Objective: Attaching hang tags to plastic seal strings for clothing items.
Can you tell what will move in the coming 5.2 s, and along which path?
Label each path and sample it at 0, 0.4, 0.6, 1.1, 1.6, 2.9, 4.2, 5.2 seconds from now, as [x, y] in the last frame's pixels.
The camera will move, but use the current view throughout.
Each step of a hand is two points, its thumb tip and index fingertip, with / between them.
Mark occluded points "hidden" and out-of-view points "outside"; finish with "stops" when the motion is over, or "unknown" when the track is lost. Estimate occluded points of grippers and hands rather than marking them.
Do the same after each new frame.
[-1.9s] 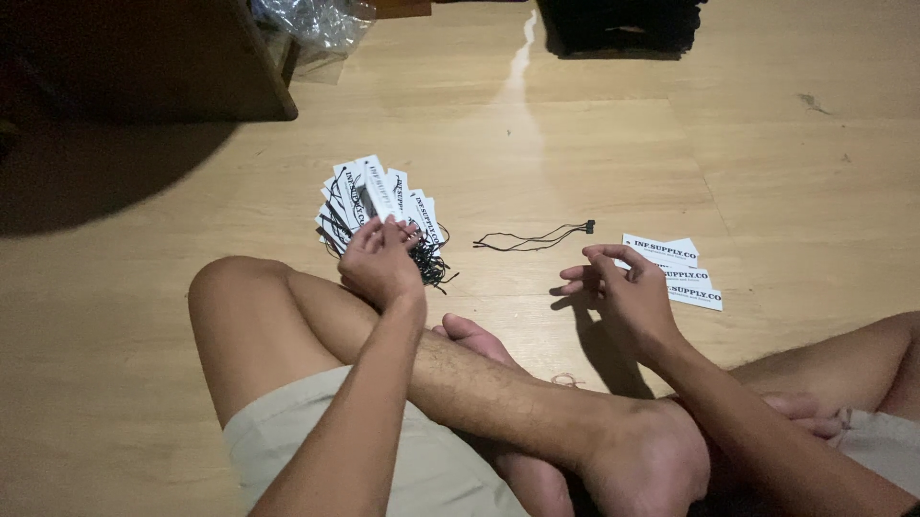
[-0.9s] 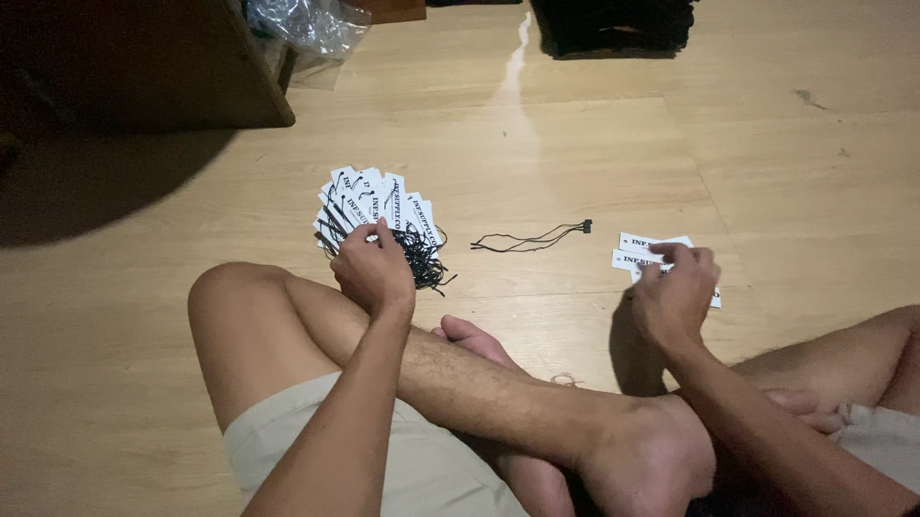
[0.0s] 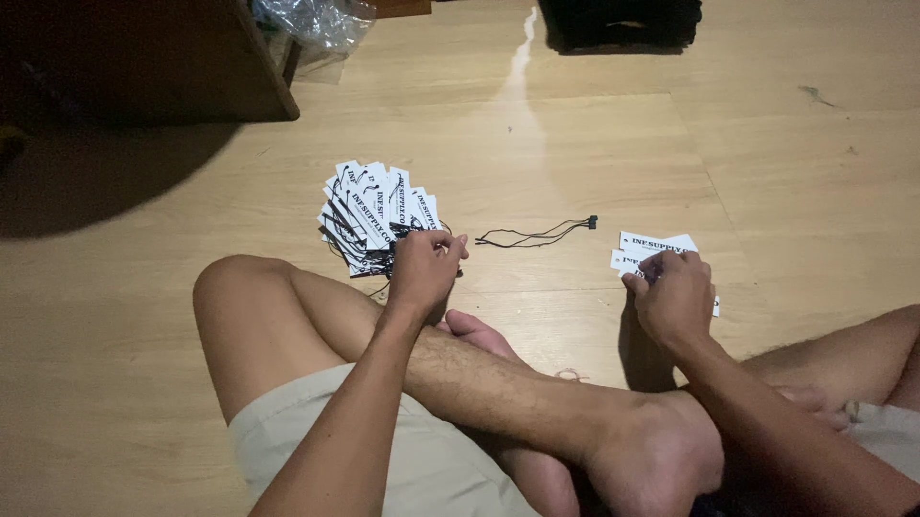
white printed hang tag: [637, 273] [640, 272] [634, 271] [571, 284] [515, 261] hidden [501, 254] [510, 263]
black plastic seal string: [536, 240] [536, 240] [536, 240] [536, 240] [536, 240] [538, 245] [546, 276] [533, 289]
left hand: [465, 237]/[462, 256] [466, 236]/[463, 255] [465, 238]/[463, 257] [544, 296]/[532, 291] [514, 279]/[508, 269] [488, 256]/[488, 250] [519, 269]/[503, 265] [528, 284]/[511, 275]
right hand: [626, 279]/[649, 275] [625, 277]/[651, 272] [625, 285]/[640, 281] [579, 269]/[581, 266] [562, 270]/[551, 263] [548, 290]/[556, 250] [577, 280]/[584, 274] [543, 293]/[541, 288]

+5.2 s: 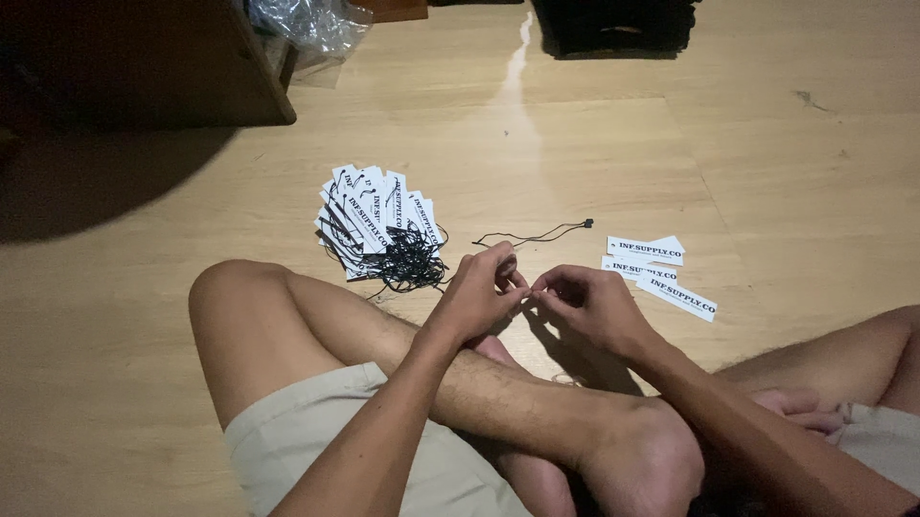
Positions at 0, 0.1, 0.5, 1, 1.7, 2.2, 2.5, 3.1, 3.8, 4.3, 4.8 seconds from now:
white printed hang tag: [506, 267] [508, 270] [516, 281] [524, 286] [515, 297] [508, 312] [509, 312] [540, 296] [542, 288] [536, 306] [554, 274]
black plastic seal string: [529, 293] [533, 289] [536, 282] [540, 286] [539, 289] [540, 291] [539, 291] [532, 260] [524, 247] [522, 261] [568, 254]
left hand: [524, 288]/[507, 279] [528, 287]/[505, 279] [526, 276]/[523, 278] [537, 285]/[543, 280] [532, 281]/[535, 281] [534, 299]/[532, 285] [530, 296]/[531, 285] [469, 236]/[476, 237] [450, 227]/[458, 228] [472, 230]/[473, 232] [509, 259]/[511, 260]
right hand: [539, 297]/[537, 292] [542, 296]/[542, 291] [544, 290]/[547, 280] [547, 288]/[553, 281] [546, 288]/[549, 286] [548, 288]/[542, 294] [546, 294]/[541, 298] [574, 279]/[575, 287] [577, 274]/[578, 279] [566, 281]/[568, 288] [592, 253]/[585, 262]

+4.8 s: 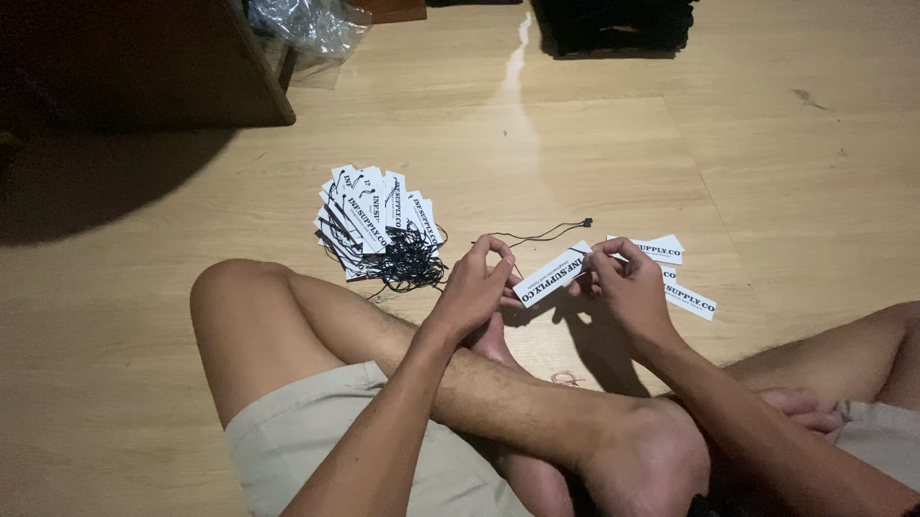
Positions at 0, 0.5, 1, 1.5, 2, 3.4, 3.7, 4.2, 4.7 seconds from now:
white printed hang tag: [553, 273] [549, 264] [406, 200] [373, 202] [374, 212] stops
black plastic seal string: [568, 253] [577, 246] [399, 214] hidden hidden hidden hidden hidden hidden
white printed hang tag: [647, 250] [647, 250] [647, 250] [647, 250] [647, 250] [633, 251] [632, 249] [624, 254] [622, 257]
left hand: [509, 258]/[510, 258] [528, 286]/[527, 272] [414, 235]/[412, 229] [381, 227]/[371, 229] [384, 224]/[393, 224] [508, 274]/[512, 278] stops
right hand: [592, 251]/[585, 260] [592, 251]/[586, 254] [588, 260]/[576, 257] [582, 261]/[569, 260] [631, 269]/[640, 265] [616, 272]/[630, 262] [617, 267]/[628, 264] [635, 276]/[636, 242] [628, 269]/[633, 251]

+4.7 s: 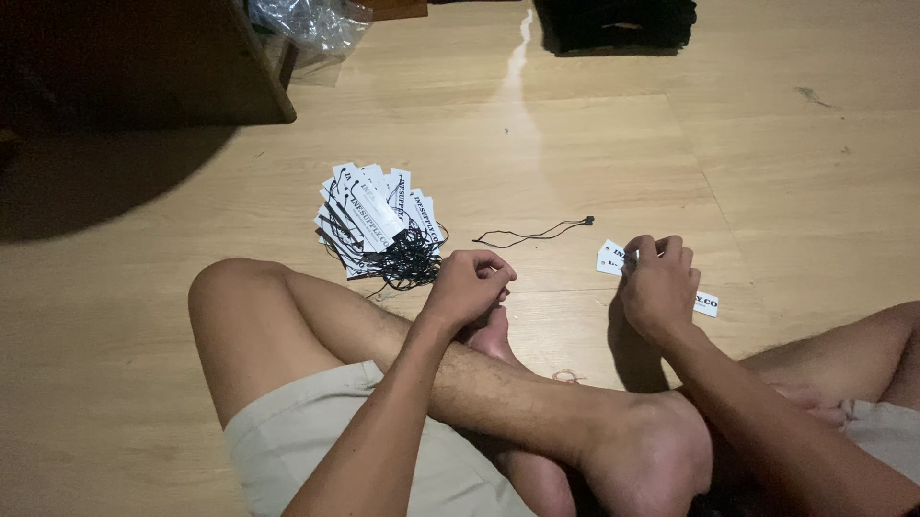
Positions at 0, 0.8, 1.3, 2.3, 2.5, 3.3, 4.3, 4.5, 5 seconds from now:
white printed hang tag: [622, 256] [615, 266] [524, 273] [504, 296] [504, 286] [501, 267] [500, 274] [488, 264] [491, 263]
black plastic seal string: [533, 236] [533, 236] [533, 236] [532, 239] [547, 249] [535, 278] [539, 284] [536, 277] [542, 274]
left hand: [508, 273]/[510, 278] [513, 274]/[514, 275] [538, 273]/[528, 276] [516, 256]/[504, 262] [520, 252]/[509, 248] [526, 273]/[527, 261] [532, 296]/[523, 288] [519, 278]/[509, 273] [521, 271]/[516, 266]
right hand: [629, 268]/[634, 250] [623, 259]/[626, 238] [536, 297]/[540, 276] [550, 282]/[550, 247] [548, 274]/[544, 255] [543, 285]/[548, 267] [549, 287]/[555, 279] [555, 284]/[555, 268] [568, 284]/[573, 292]

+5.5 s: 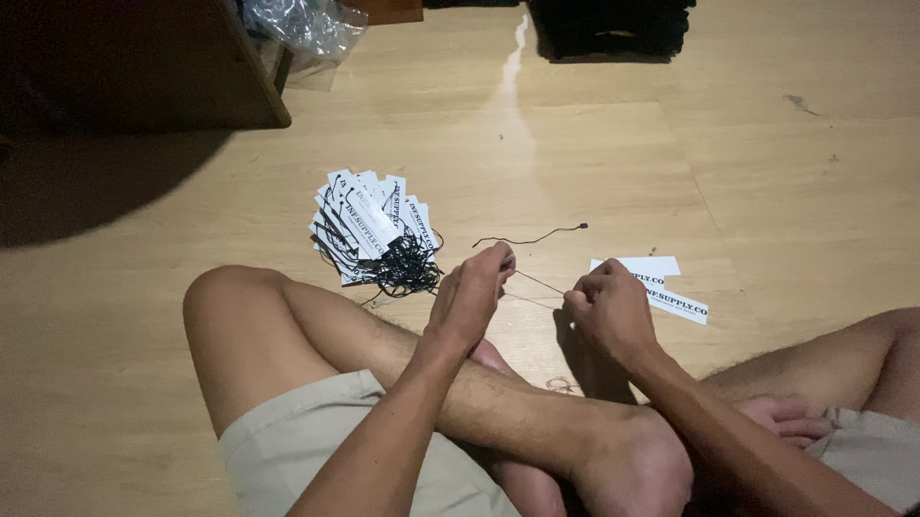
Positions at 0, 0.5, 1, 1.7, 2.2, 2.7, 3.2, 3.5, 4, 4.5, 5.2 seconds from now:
white printed hang tag: [505, 264] [509, 265] [518, 283] [507, 285] [517, 277] [515, 304] [513, 307] [512, 309] [512, 318] [543, 311] [550, 313]
black plastic seal string: [539, 281] [548, 280] [534, 288] [536, 286] [532, 283] [538, 286] [540, 285] [539, 285] [535, 288] [533, 274] [523, 260]
left hand: [512, 266]/[508, 272] [515, 277]/[514, 270] [531, 286]/[533, 274] [532, 283]/[531, 279] [523, 275]/[525, 272] [535, 291]/[535, 273] [535, 283]/[538, 280] [530, 284]/[536, 281] [531, 287]/[530, 286] [521, 270]/[520, 272] [466, 234]/[475, 234]
right hand: [569, 296]/[577, 300] [585, 294]/[586, 295] [546, 282]/[532, 257] [543, 293]/[548, 290] [541, 292]/[543, 286] [545, 289]/[551, 284] [548, 290]/[552, 288] [546, 291]/[549, 287] [544, 292]/[543, 289] [548, 285]/[556, 286] [554, 284]/[563, 286]

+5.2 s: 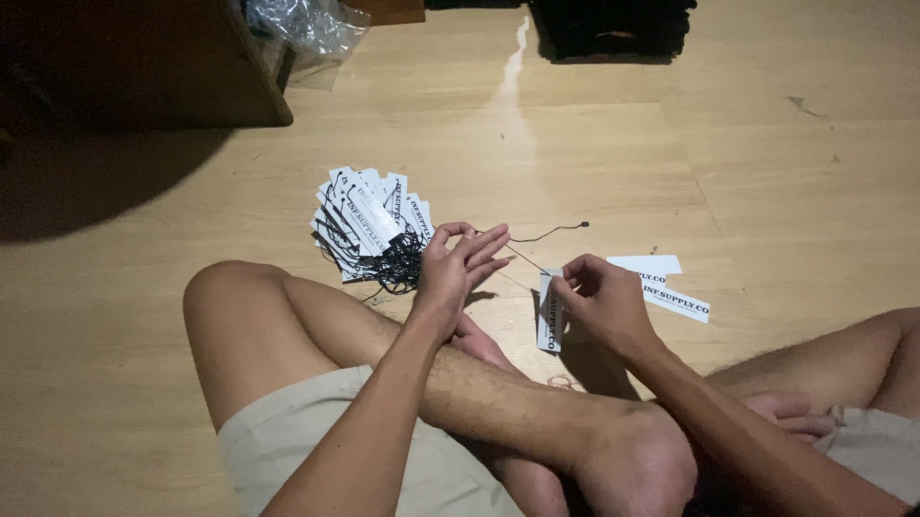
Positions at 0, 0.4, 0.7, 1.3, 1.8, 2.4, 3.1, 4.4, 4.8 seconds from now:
white printed hang tag: [551, 310] [549, 315] [548, 311] [548, 286] [549, 266] [371, 193] [370, 210] [374, 219] [374, 219]
black plastic seal string: [523, 257] [507, 257] [514, 259] [568, 261] [578, 251] hidden hidden hidden hidden
white printed hang tag: [634, 273] [634, 273] [634, 273] [634, 273] [634, 273] [634, 273] [616, 265] [613, 271] [609, 272]
left hand: [466, 230]/[475, 231] [445, 228]/[452, 225] [450, 231]/[460, 229] [515, 257]/[510, 260] [530, 280]/[532, 278] [377, 214]/[382, 211] [359, 222]/[356, 226] [558, 289]/[557, 295] [549, 282]/[546, 289]
right hand: [555, 281]/[564, 283] [554, 285]/[561, 282] [559, 279]/[563, 278] [587, 262]/[578, 272] [592, 256]/[582, 266] [591, 256]/[578, 259] [625, 264]/[627, 256] [619, 280]/[602, 261] [619, 282]/[601, 259]

